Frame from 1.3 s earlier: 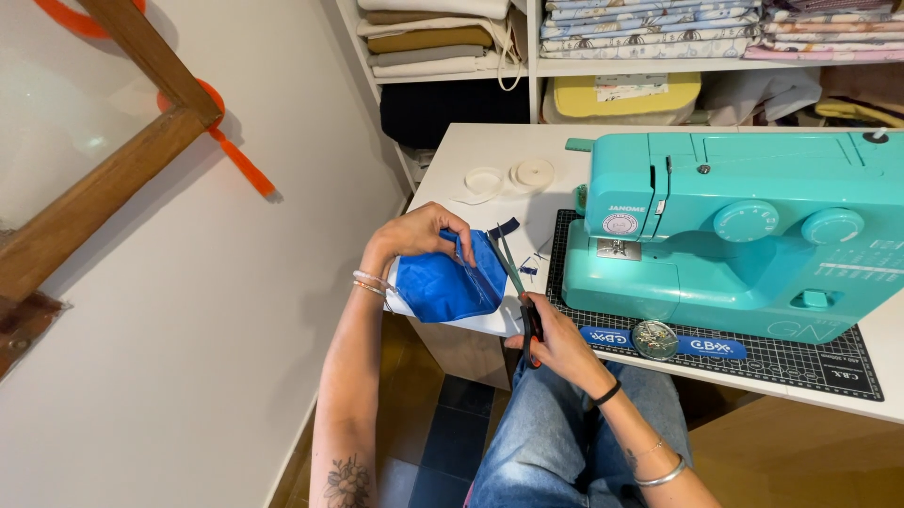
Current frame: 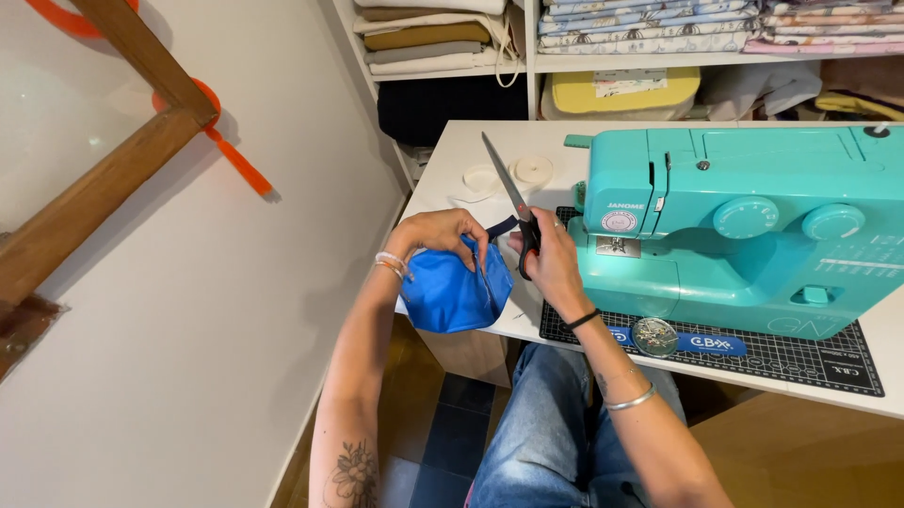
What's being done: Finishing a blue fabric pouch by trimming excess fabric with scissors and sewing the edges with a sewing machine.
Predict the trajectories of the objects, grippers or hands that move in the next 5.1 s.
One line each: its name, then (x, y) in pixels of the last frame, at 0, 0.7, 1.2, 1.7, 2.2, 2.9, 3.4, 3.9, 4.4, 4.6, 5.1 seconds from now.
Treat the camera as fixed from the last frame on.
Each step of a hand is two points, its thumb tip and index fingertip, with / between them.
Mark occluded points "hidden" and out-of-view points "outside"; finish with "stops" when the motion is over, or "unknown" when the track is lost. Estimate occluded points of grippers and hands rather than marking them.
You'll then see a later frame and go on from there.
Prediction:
blue fabric pouch: (455, 288) (451, 282) (454, 281) (455, 280) (454, 241) (464, 239) (456, 244) (450, 246) (459, 230) (457, 220) (458, 218)
scissors with red and black handles: (521, 213) (536, 310) (530, 301) (533, 291) (496, 287) (494, 280) (500, 284) stops
left hand: (482, 276)/(492, 267) (476, 265)/(482, 257) (478, 268)/(485, 261) (477, 266)/(486, 261) (450, 233)/(453, 234) (445, 228)/(462, 238) (443, 225)/(451, 236) (443, 232)/(455, 242) (429, 233)/(449, 245) (436, 222)/(451, 236) (436, 220)/(453, 233)
right hand: (506, 241)/(522, 215) (534, 340)/(540, 299) (524, 332)/(534, 292) (517, 324)/(533, 284) (507, 308)/(501, 288) (507, 287)/(498, 270) (495, 244)/(501, 238) (515, 223)/(516, 226) (509, 216)/(509, 212) (496, 235)/(469, 209) (492, 258)/(462, 229)

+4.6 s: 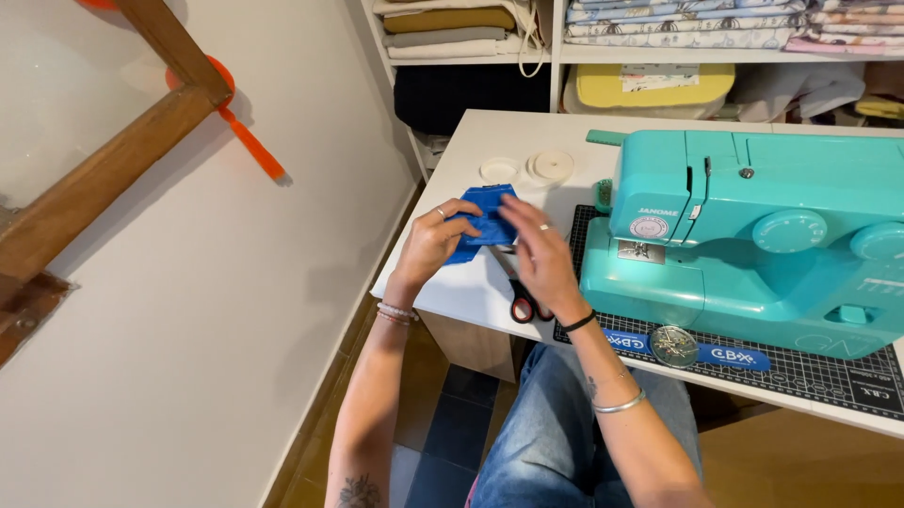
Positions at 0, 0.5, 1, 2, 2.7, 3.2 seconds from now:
blue fabric pouch: (483, 220) (485, 218) (493, 217) (462, 232) (574, 309) (855, 407)
left hand: (461, 221)/(477, 237) (461, 219)/(479, 234) (478, 219)/(488, 235) (442, 201)/(444, 200) (526, 229)/(526, 280) (850, 294)/(784, 338)
right hand: (523, 237)/(498, 209) (518, 262)/(489, 230) (510, 223)/(516, 218) (501, 244)/(526, 190) (572, 278)/(584, 267) outside

